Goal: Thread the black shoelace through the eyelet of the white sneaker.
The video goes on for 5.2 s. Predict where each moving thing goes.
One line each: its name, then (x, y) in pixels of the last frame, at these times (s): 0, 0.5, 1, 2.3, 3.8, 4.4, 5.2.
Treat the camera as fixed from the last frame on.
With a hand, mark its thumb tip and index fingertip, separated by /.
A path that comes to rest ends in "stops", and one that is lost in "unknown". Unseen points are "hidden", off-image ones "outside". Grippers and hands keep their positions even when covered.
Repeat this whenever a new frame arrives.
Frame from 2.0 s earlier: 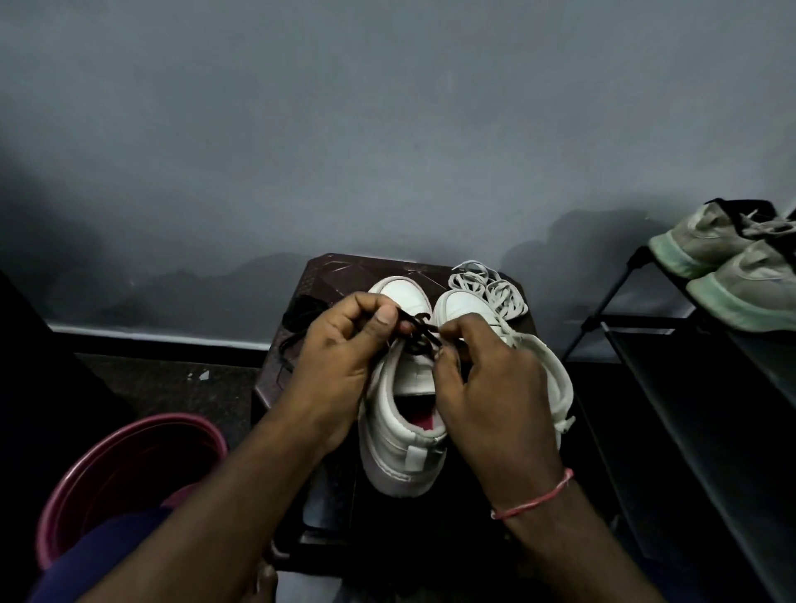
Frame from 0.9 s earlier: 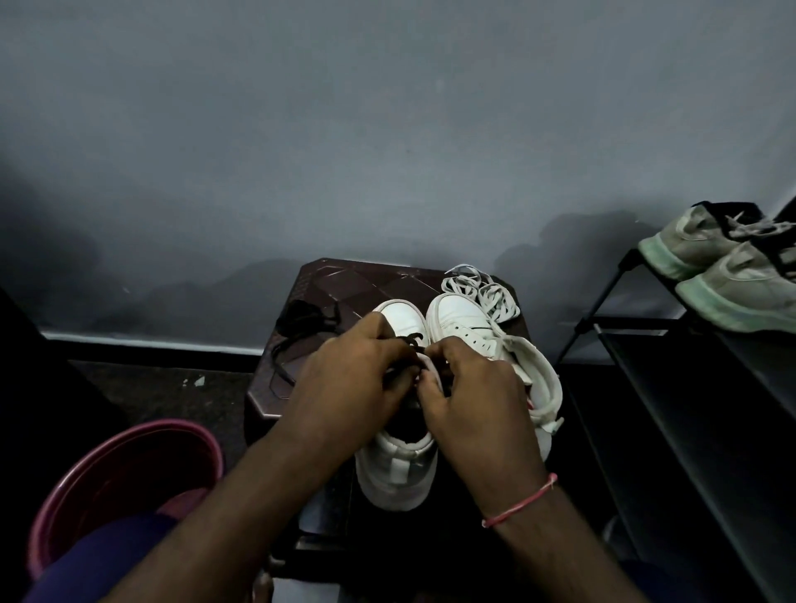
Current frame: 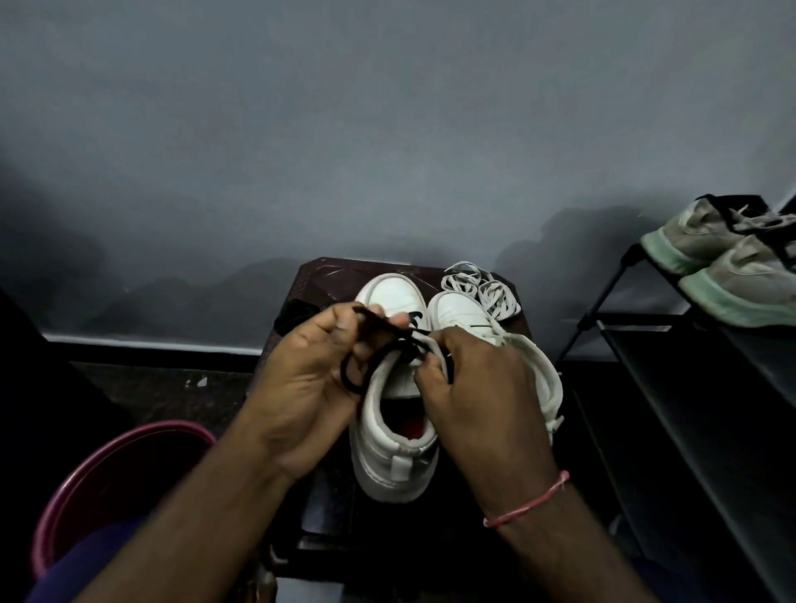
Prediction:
white sneaker with black lacing: (396, 392) (398, 411) (399, 407) (399, 402) (382, 400) stops
black shoelace: (392, 338) (414, 347) (434, 343) (416, 341) (352, 359) (389, 345) (372, 362)
left hand: (368, 308)/(384, 315) (410, 359)/(411, 348) (409, 364)/(410, 357) (423, 357)/(408, 359) (281, 278)/(261, 298) (393, 351)/(365, 359) (337, 350)/(335, 325)
right hand: (425, 346)/(423, 345) (409, 363)/(420, 360) (416, 363)/(484, 274) (412, 355)/(441, 297) (409, 355)/(415, 346) (399, 365)/(396, 353) (417, 365)/(393, 356)

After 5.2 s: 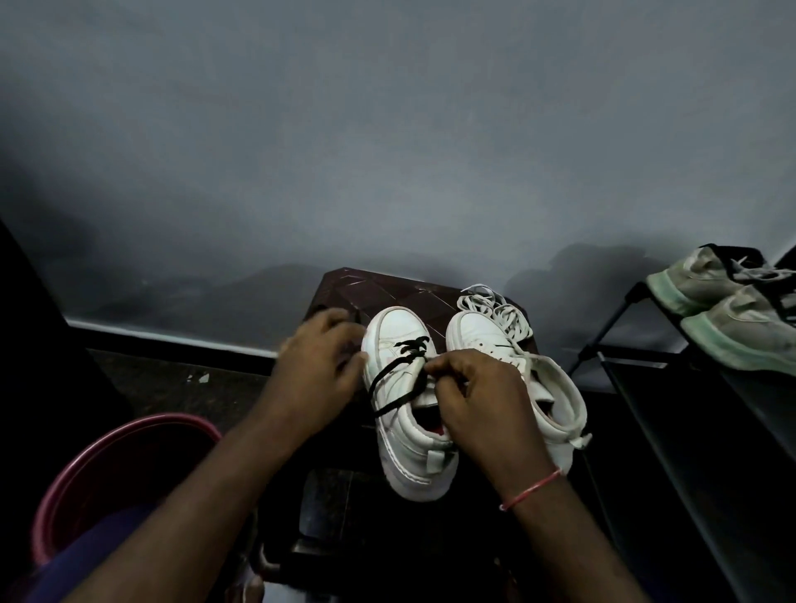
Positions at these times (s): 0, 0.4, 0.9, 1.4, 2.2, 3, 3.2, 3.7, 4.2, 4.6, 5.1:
black shoelace: (398, 370) (401, 362) (419, 359) (413, 348) (414, 342) (411, 335) (405, 339) (408, 341) (403, 338) (411, 337) (420, 337)
left hand: (367, 357)/(364, 332) (386, 333)/(392, 361) (421, 378)/(402, 314) (412, 377)/(395, 372) (406, 373)/(401, 365) (399, 361)/(408, 349) (399, 362)/(401, 351) (398, 358)/(400, 347) (399, 355)/(400, 347) (403, 350)/(406, 343) (399, 356)/(400, 351)
right hand: (443, 376)/(421, 366) (426, 387)/(410, 362) (445, 342)/(445, 352) (432, 353)/(423, 352) (409, 379)/(405, 367) (404, 368)/(414, 370) (409, 373)/(409, 358) (423, 351)/(425, 350) (410, 336)/(414, 340) (396, 352)/(404, 339) (444, 314)/(450, 315)

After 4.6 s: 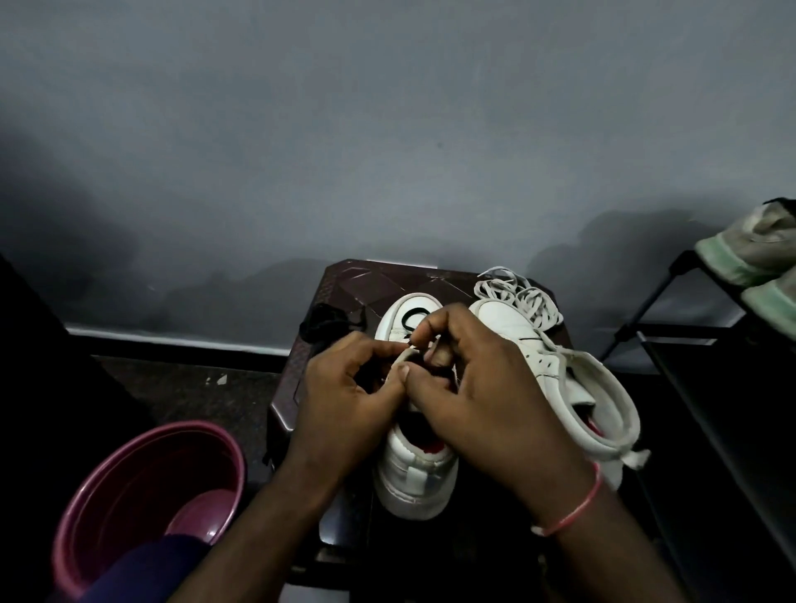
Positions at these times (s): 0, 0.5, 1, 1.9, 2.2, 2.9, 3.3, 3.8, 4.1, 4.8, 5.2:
black shoelace: (417, 344) (426, 346) (415, 357) (418, 348) (419, 350) (422, 348) (416, 350) (418, 342) (425, 352) (416, 352) (419, 360)
left hand: (409, 358)/(413, 348) (405, 364)/(407, 358) (405, 367)/(408, 364) (402, 369)/(406, 357) (403, 372)/(408, 358) (403, 367)/(411, 362) (404, 370)/(412, 355) (398, 368)/(414, 342) (406, 362)/(419, 342) (413, 371)/(420, 344) (420, 371)/(424, 346)
right hand: (399, 363)/(407, 347) (455, 315)/(461, 316) (414, 360)/(401, 352) (449, 300)/(437, 319) (434, 319)/(430, 328) (502, 286)/(493, 292) (409, 362)/(408, 352) (468, 301)/(460, 305) (487, 287)/(486, 305) (412, 363)/(427, 360) (415, 375)/(423, 354)

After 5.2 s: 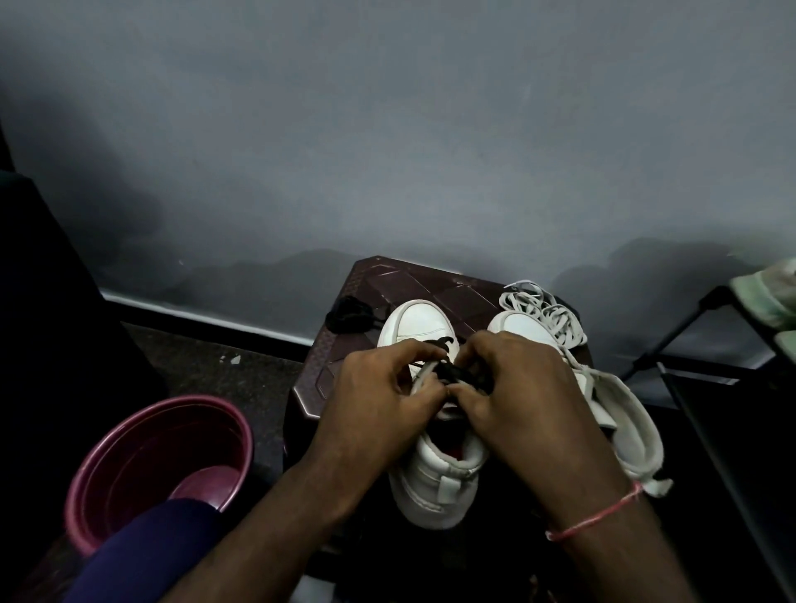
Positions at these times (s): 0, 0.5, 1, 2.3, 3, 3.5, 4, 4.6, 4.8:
black shoelace: (448, 362) (452, 358) (453, 357) (431, 356) (445, 366) (444, 366) (443, 362) (434, 367) (431, 366)
left hand: (448, 372)/(454, 348) (436, 373)/(440, 351) (448, 385)/(449, 341) (444, 365)/(458, 356) (429, 382)/(441, 340) (411, 368)/(440, 350) (415, 334)/(431, 307) (422, 372)/(425, 371) (422, 348)/(417, 364)
right hand: (441, 376)/(452, 356) (678, 262)/(659, 278) (469, 306)/(480, 300) (471, 322)/(458, 287) (460, 389)/(460, 375) (470, 386)/(459, 372) (465, 360)/(455, 352) (465, 376)/(438, 351) (460, 375)/(435, 351)

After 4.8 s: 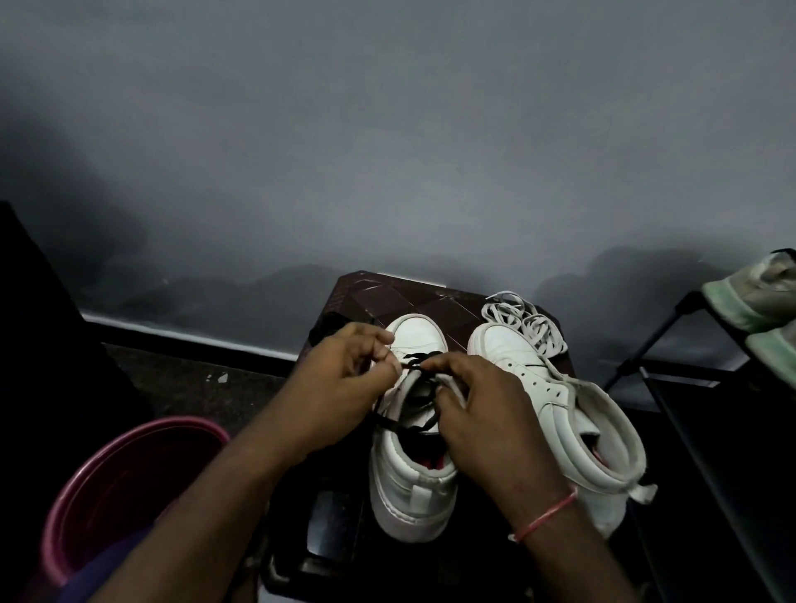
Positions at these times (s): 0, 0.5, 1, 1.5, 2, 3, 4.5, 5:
white sneaker with black lacing: (413, 428) (416, 428) (418, 428) (421, 425) (425, 433) stops
black shoelace: (410, 379) (421, 370) (422, 380) (430, 367) (432, 373) (428, 373) stops
left hand: (401, 362)/(397, 378) (394, 357)/(404, 350) (415, 376)/(413, 383) (417, 356)/(417, 373) (426, 375)/(424, 347) (421, 373)/(418, 386) (341, 296)/(341, 302) (416, 367)/(415, 381)
right hand: (440, 387)/(415, 364) (456, 355)/(451, 346) (443, 367)/(430, 361) (428, 395)/(416, 402) (454, 404)/(430, 376) (450, 401)/(437, 377) (454, 398)/(438, 380) (454, 395)/(440, 378)

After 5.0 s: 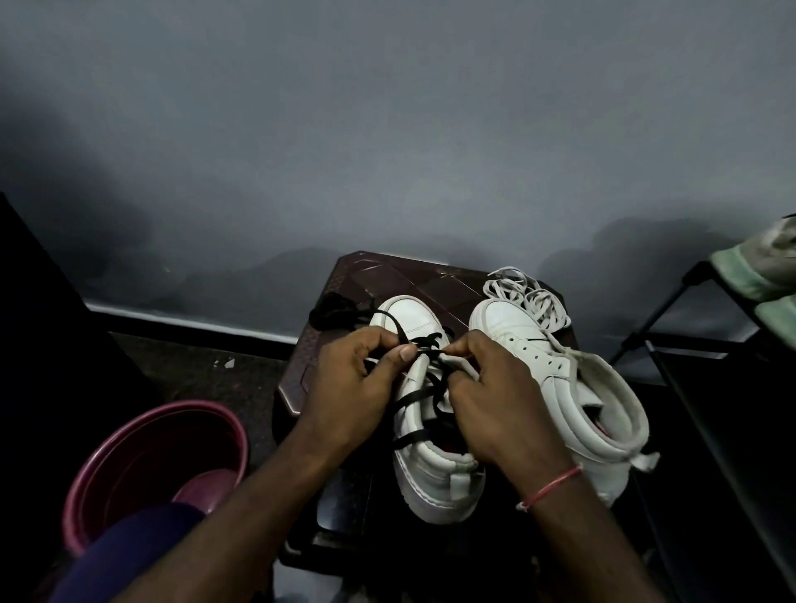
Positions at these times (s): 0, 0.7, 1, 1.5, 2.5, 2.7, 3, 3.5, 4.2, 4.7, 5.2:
white sneaker with black lacing: (425, 409) (428, 409) (421, 410) (427, 409) (414, 416) stops
black shoelace: (423, 351) (425, 352) (417, 352) (427, 351) (422, 353) (427, 355) (425, 352) (435, 350) (430, 339) (437, 343) (434, 353)
left hand: (415, 344)/(414, 358) (420, 348)/(423, 335) (294, 276)/(273, 268) (414, 352)/(417, 355) (408, 397)/(407, 371) (414, 391)/(421, 357) (421, 381)/(436, 363) (431, 384)/(446, 368) (436, 391)/(442, 381) stops
right hand: (454, 371)/(440, 355) (453, 371)/(442, 358) (455, 371)/(442, 360) (445, 375)/(436, 360) (434, 346)/(430, 358) (436, 344)/(437, 363) (430, 358)/(431, 372) (429, 361)/(444, 386) (447, 326)/(449, 350) (446, 337)/(454, 364) (448, 343)/(459, 368)

